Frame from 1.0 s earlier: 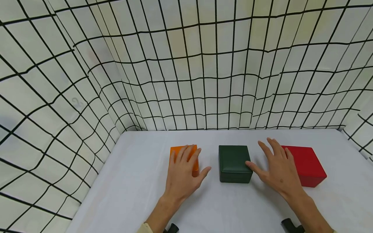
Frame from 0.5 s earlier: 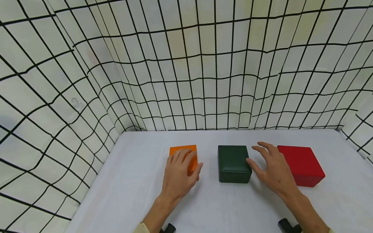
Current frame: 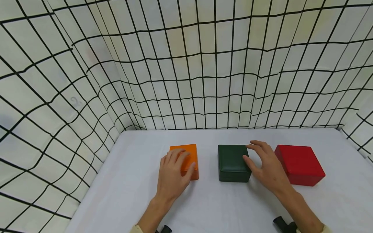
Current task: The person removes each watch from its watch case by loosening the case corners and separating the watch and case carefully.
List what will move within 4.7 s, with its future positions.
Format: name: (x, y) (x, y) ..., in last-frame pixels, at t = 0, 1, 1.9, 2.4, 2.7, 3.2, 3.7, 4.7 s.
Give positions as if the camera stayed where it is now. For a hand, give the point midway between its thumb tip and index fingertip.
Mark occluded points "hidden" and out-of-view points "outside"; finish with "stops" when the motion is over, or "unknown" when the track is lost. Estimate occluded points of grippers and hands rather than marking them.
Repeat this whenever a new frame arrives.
left hand: (185, 159) (177, 160) (172, 160) (169, 163) stops
right hand: (238, 152) (219, 154) (205, 155) (199, 155) (195, 155) (191, 155) (189, 155) (182, 159)

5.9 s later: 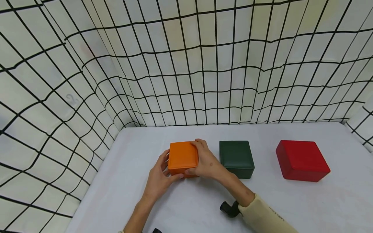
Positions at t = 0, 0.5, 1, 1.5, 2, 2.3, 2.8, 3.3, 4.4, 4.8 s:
right hand: (181, 156) (181, 153) (180, 151) (180, 148) (180, 145) (180, 145) (180, 144) (180, 142) (175, 137) (175, 137)

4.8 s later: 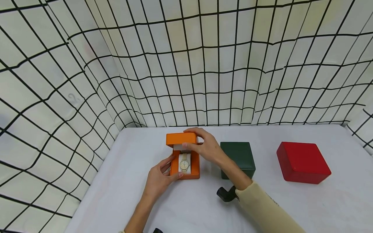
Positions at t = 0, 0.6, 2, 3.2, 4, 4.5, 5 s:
right hand: (177, 138) (179, 131) (188, 134) (179, 156) (176, 160) stops

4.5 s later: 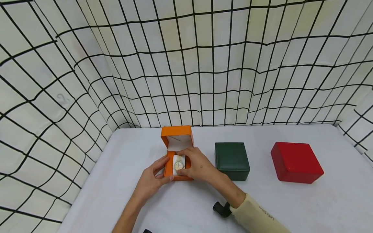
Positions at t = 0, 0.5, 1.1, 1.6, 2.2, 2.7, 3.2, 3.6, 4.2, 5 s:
left hand: (165, 165) (165, 165) (165, 165) (165, 166) (157, 159) (163, 157) (162, 157) stops

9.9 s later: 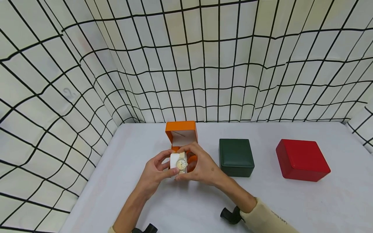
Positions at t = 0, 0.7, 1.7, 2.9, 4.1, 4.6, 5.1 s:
gold watch with cream strap: (182, 164) (180, 159) (180, 160) (182, 161) (185, 158) (189, 152) (190, 154)
left hand: (171, 160) (168, 157) (169, 159) (170, 158) (174, 155) (172, 154) (168, 152)
right hand: (170, 163) (170, 161) (173, 161) (175, 161) (175, 158) (179, 150) (180, 153)

